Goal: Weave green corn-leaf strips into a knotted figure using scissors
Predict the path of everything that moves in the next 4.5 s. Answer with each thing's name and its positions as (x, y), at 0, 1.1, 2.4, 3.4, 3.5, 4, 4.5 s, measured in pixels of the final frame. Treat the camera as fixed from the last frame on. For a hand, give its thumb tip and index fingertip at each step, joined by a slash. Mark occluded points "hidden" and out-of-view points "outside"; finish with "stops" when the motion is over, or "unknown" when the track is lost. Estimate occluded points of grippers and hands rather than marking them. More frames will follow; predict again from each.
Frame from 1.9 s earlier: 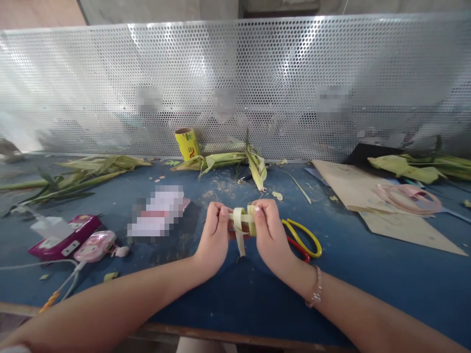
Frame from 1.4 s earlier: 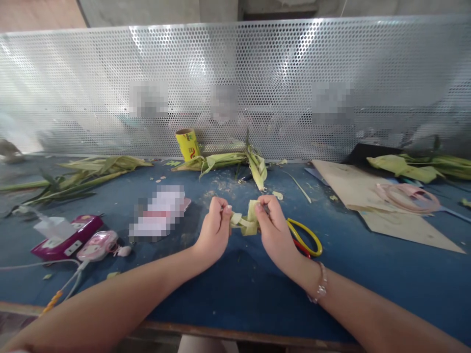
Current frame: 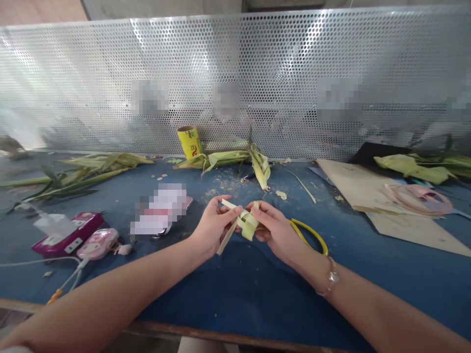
left hand: (241, 207)/(232, 199) (241, 205)/(236, 216) (240, 207)/(236, 219) (235, 205)/(233, 214) (233, 204)/(232, 213) (244, 208)/(242, 220) (237, 203)/(232, 215)
right hand: (251, 206)/(252, 214) (253, 209)/(239, 203) (258, 200)/(250, 209) (269, 195)/(257, 199) (267, 197)/(255, 201) (248, 211)/(249, 224) (249, 211)/(257, 229)

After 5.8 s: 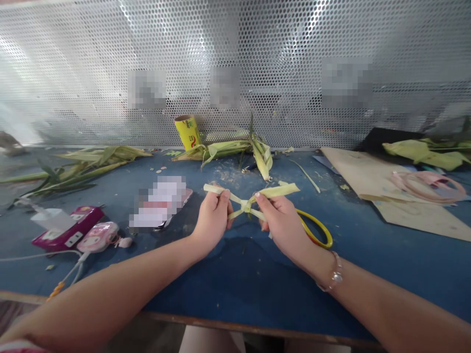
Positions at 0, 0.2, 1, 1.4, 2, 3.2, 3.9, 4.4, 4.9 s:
woven corn-leaf strips: (246, 206) (252, 203) (255, 201) (246, 209) (243, 207) (247, 208) (244, 210) (242, 207) (253, 200)
left hand: (230, 190)/(228, 206) (233, 192)/(231, 203) (240, 196)/(240, 206) (243, 196)/(240, 211) (235, 191)/(232, 206) (241, 196)/(239, 207) (238, 192)/(237, 209) (235, 189)/(230, 206) (250, 206)/(245, 205)
right hand: (256, 193)/(257, 212) (261, 189)/(262, 204) (265, 184)/(267, 200) (249, 196)/(254, 209) (252, 197)/(253, 212) (252, 193)/(254, 210) (251, 201)/(256, 221) (252, 198)/(255, 214) (260, 189)/(266, 208)

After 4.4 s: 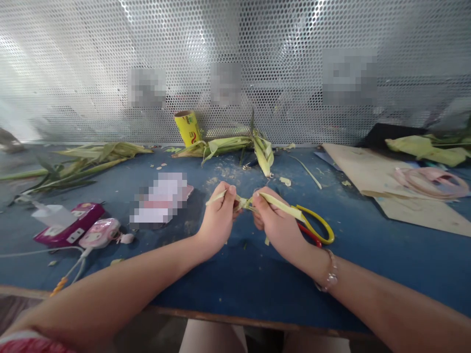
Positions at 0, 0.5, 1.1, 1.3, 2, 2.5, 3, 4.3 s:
woven corn-leaf strips: (244, 203) (255, 196) (255, 198) (255, 198) (247, 202) (243, 201) (248, 203) (242, 201)
left hand: (237, 185)/(232, 202) (252, 201)/(247, 201) (251, 201)/(249, 202) (251, 201)/(250, 200) (246, 187)/(242, 202) (240, 185)/(229, 200) (241, 194)/(237, 206) (241, 185)/(233, 197)
right hand: (254, 194)/(257, 210) (262, 185)/(268, 204) (261, 184)/(268, 206) (261, 185)/(268, 206) (251, 190)/(261, 210) (252, 192)/(258, 210) (256, 187)/(263, 206) (247, 201)/(248, 210)

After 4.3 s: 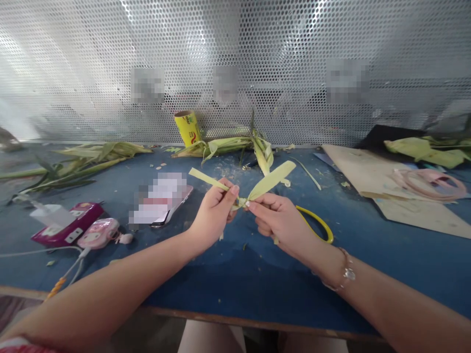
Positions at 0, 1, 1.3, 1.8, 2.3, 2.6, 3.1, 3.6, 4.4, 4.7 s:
woven corn-leaf strips: (242, 202) (254, 201) (254, 200) (255, 190) (259, 210) (252, 199) (245, 193) (246, 196) (249, 205) (252, 203)
left hand: (241, 185)/(233, 197) (259, 204)/(251, 201) (251, 196)/(253, 197) (249, 196)/(255, 187) (258, 212)/(256, 203) (256, 205)/(250, 205) (248, 200)/(243, 199) (235, 187)/(245, 192) (252, 198)/(244, 209) (251, 199)/(253, 206)
right hand: (246, 201)/(248, 210) (255, 192)/(255, 216) (255, 192)/(254, 214) (261, 185)/(260, 194) (259, 188)/(263, 204) (264, 195)/(257, 185) (254, 201)/(246, 194) (256, 203)/(248, 198) (254, 210)/(252, 199) (264, 196)/(256, 198)

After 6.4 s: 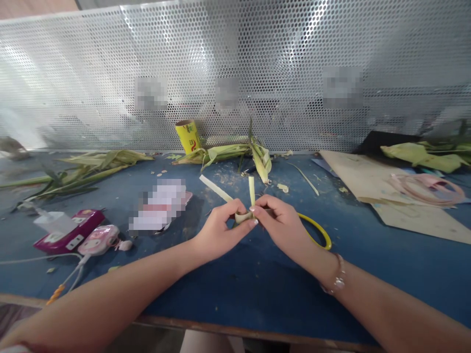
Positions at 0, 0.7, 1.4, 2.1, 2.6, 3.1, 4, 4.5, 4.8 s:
left hand: (254, 220)/(243, 226) (250, 221)/(246, 218) (242, 213)/(239, 217) (243, 213)/(239, 216) (252, 221)/(245, 216) (243, 202)/(239, 215) (251, 207)/(240, 210) (232, 199)/(245, 195) (237, 208)/(237, 189)
right hand: (252, 207)/(254, 217) (248, 207)/(253, 223) (250, 199)/(250, 226) (255, 201)/(250, 203) (250, 209)/(248, 212) (250, 206)/(248, 204) (247, 218)/(249, 222) (244, 216)/(249, 211) (251, 203)/(255, 203)

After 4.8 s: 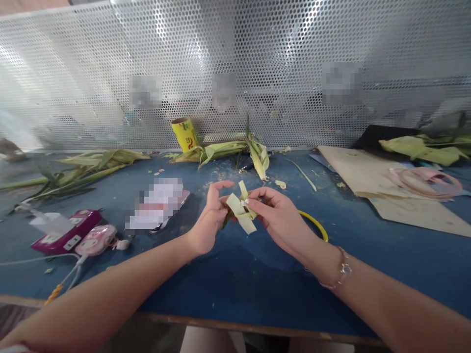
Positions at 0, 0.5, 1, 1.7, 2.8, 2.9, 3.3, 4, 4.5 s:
woven corn-leaf strips: (242, 209) (245, 204) (247, 206) (245, 212) (241, 213) (238, 213) (238, 209) (235, 199) (244, 201)
left hand: (232, 206)/(233, 187) (236, 202)/(235, 202) (238, 204)/(240, 203) (232, 203)/(232, 210) (218, 191)/(220, 197) (216, 189)/(218, 195) (225, 193)/(225, 197) (208, 181)/(209, 185) (218, 190)/(218, 192)
right hand: (246, 201)/(250, 200) (251, 196)/(254, 197) (249, 202)/(255, 195) (248, 195)/(245, 205) (252, 196)/(253, 206) (252, 195)/(253, 206) (261, 182)/(262, 193) (267, 179)/(264, 188) (273, 173)/(274, 183)

